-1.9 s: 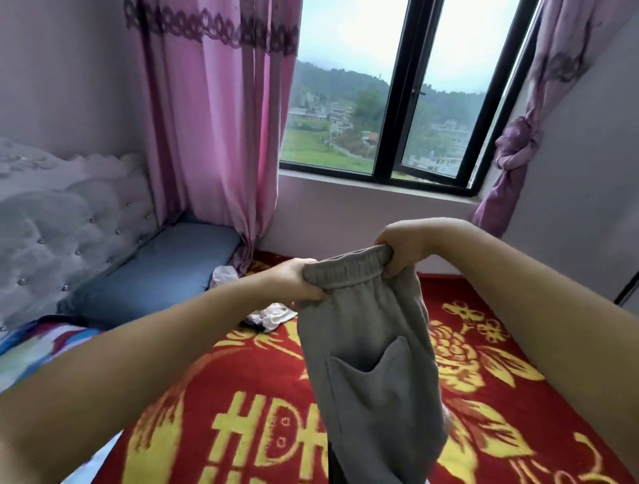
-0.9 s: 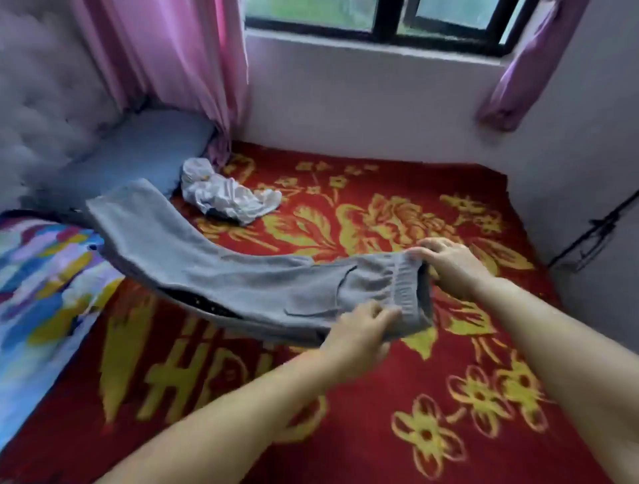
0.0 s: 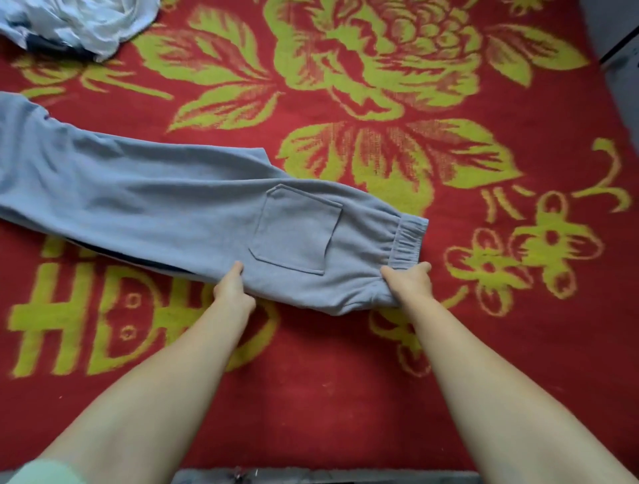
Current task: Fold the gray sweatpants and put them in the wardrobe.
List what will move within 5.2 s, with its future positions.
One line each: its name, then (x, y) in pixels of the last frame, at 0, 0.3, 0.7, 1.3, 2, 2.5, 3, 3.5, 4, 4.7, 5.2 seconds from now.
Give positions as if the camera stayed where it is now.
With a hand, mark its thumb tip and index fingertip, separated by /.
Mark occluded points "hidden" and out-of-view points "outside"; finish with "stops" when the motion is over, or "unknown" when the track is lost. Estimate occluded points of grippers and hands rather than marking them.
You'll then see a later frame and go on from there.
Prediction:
gray sweatpants: (205, 212) (259, 245) (340, 274) (298, 267) (270, 247) (255, 264) (243, 251) (363, 266) (358, 272) (330, 270) (369, 278)
left hand: (249, 257)/(246, 266) (319, 305)/(310, 306) (249, 312)/(251, 312) (102, 261)/(85, 257) (108, 204)/(116, 216) (103, 254)/(106, 261) (123, 249)/(133, 219) (324, 314)/(324, 276) (219, 313)/(214, 279) (197, 321)/(187, 290) (252, 261)/(254, 228)
right hand: (384, 269)/(413, 269) (481, 288)/(497, 277) (388, 307)/(399, 265) (200, 317)/(213, 277) (218, 219)/(221, 197) (145, 273)/(152, 237) (99, 205)/(153, 186) (325, 239)/(337, 221) (267, 239)/(270, 221) (231, 237)/(236, 205) (275, 241)/(300, 233)

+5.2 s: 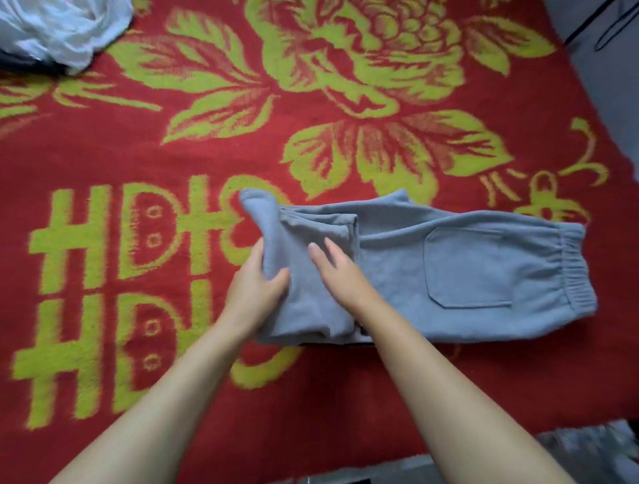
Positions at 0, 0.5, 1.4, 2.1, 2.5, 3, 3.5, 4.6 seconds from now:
gray sweatpants: (404, 274) (469, 269) (338, 259) (305, 282) (311, 279) (296, 318) (325, 244) (332, 246)
left hand: (288, 271)/(282, 237) (456, 288)/(447, 261) (227, 276)/(226, 271) (189, 317)/(181, 321) (206, 353)/(250, 323) (197, 358)/(224, 364) (288, 167)/(267, 166) (301, 206)/(287, 176)
right hand: (305, 248)/(322, 236) (498, 242)/(497, 225) (329, 365)/(330, 377) (343, 388)/(349, 395) (283, 445)/(293, 370) (353, 421)/(346, 421) (375, 204)/(408, 196) (387, 232)/(401, 212)

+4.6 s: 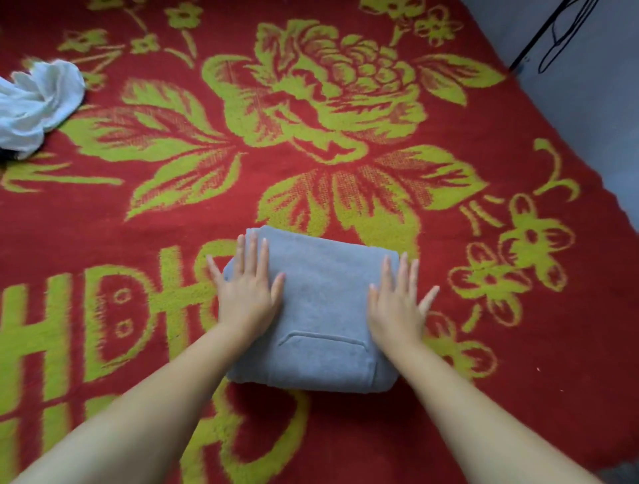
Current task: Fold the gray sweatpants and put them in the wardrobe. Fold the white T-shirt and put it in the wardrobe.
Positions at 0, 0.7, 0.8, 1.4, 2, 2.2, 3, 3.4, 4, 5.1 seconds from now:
gray sweatpants: (319, 307) (316, 302) (317, 299) (299, 319) hidden hidden hidden hidden hidden hidden
left hand: (281, 270)/(262, 239) (275, 385)/(304, 336) (274, 362)/(299, 323) (228, 319)/(256, 277) unknown
right hand: (376, 284)/(387, 259) (345, 440)/(329, 363) (345, 396)/(326, 332) (342, 316)/(304, 278) unknown

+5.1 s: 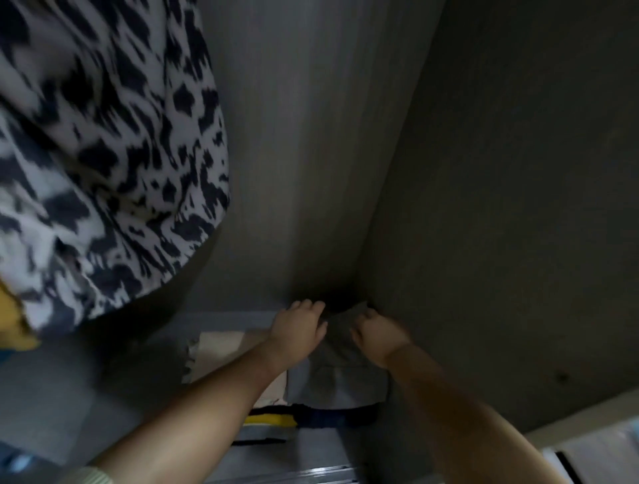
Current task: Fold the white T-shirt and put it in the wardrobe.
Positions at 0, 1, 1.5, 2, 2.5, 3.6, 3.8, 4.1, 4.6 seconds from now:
gray sweatpants: (337, 364) outside hidden hidden hidden hidden hidden hidden hidden
left hand: (325, 320)/(322, 302) outside unknown
right hand: (350, 324)/(354, 318) outside unknown

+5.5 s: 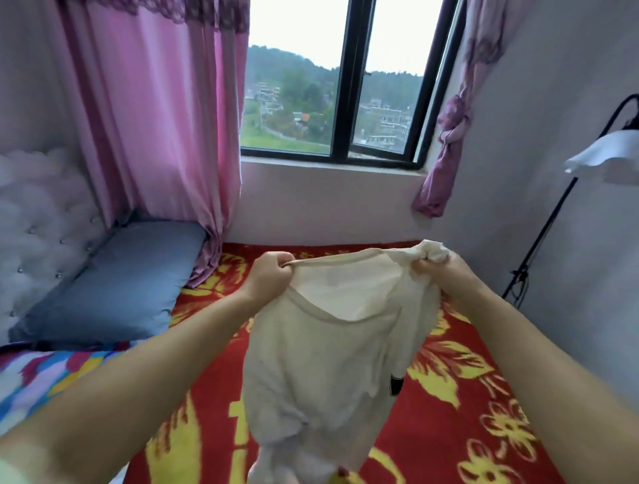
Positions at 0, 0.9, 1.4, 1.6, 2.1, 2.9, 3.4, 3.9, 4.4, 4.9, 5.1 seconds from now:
white T-shirt with black print: (329, 354) (392, 322) (395, 309) (377, 312) (401, 310) (364, 304) (345, 304) (315, 289) (306, 298) (299, 305) (318, 303)
left hand: (285, 267)/(294, 277) (313, 221)/(323, 226) (352, 195)/(333, 212) (336, 205)/(325, 212) (323, 204)/(311, 223) (379, 194)/(391, 199) (377, 192)/(378, 197) (364, 150)/(356, 153) (354, 200)/(352, 199) (296, 175)/(289, 182) (290, 166)/(284, 175)
right hand: (410, 265)/(408, 256) (446, 225)/(454, 233) (495, 237)/(478, 235) (479, 211)/(467, 219) (467, 215)/(463, 228) (372, 206)/(360, 195) (388, 214)/(374, 203) (411, 273)/(412, 279) (366, 330)/(358, 332) (380, 264)/(383, 279) (404, 268)/(398, 273)

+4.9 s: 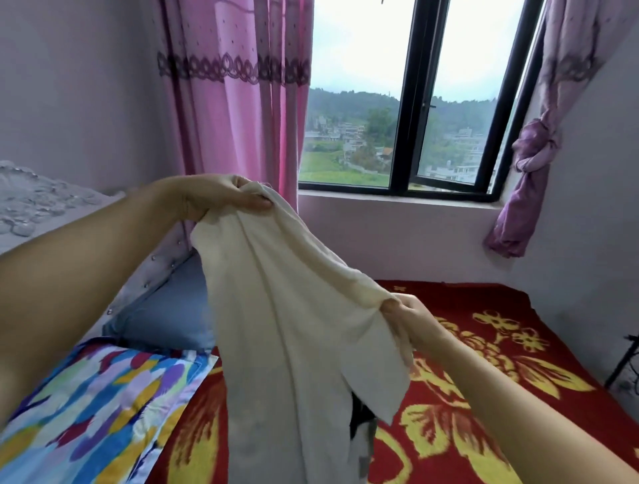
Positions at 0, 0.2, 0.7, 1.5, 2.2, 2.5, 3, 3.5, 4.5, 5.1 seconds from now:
white T-shirt with black print: (295, 339) (313, 340) (306, 309) (335, 270) (345, 448) (347, 459) (352, 457) (344, 454) stops
left hand: (271, 209)/(262, 217) (267, 201)/(267, 210) (271, 186)/(270, 192) (306, 160)/(301, 164) outside outside outside outside (309, 471)/(312, 475) outside
right hand: (376, 305)/(379, 322) (392, 312)/(387, 318) (420, 277)/(430, 296) (433, 236)/(431, 230) outside outside outside outside outside/(364, 482) outside

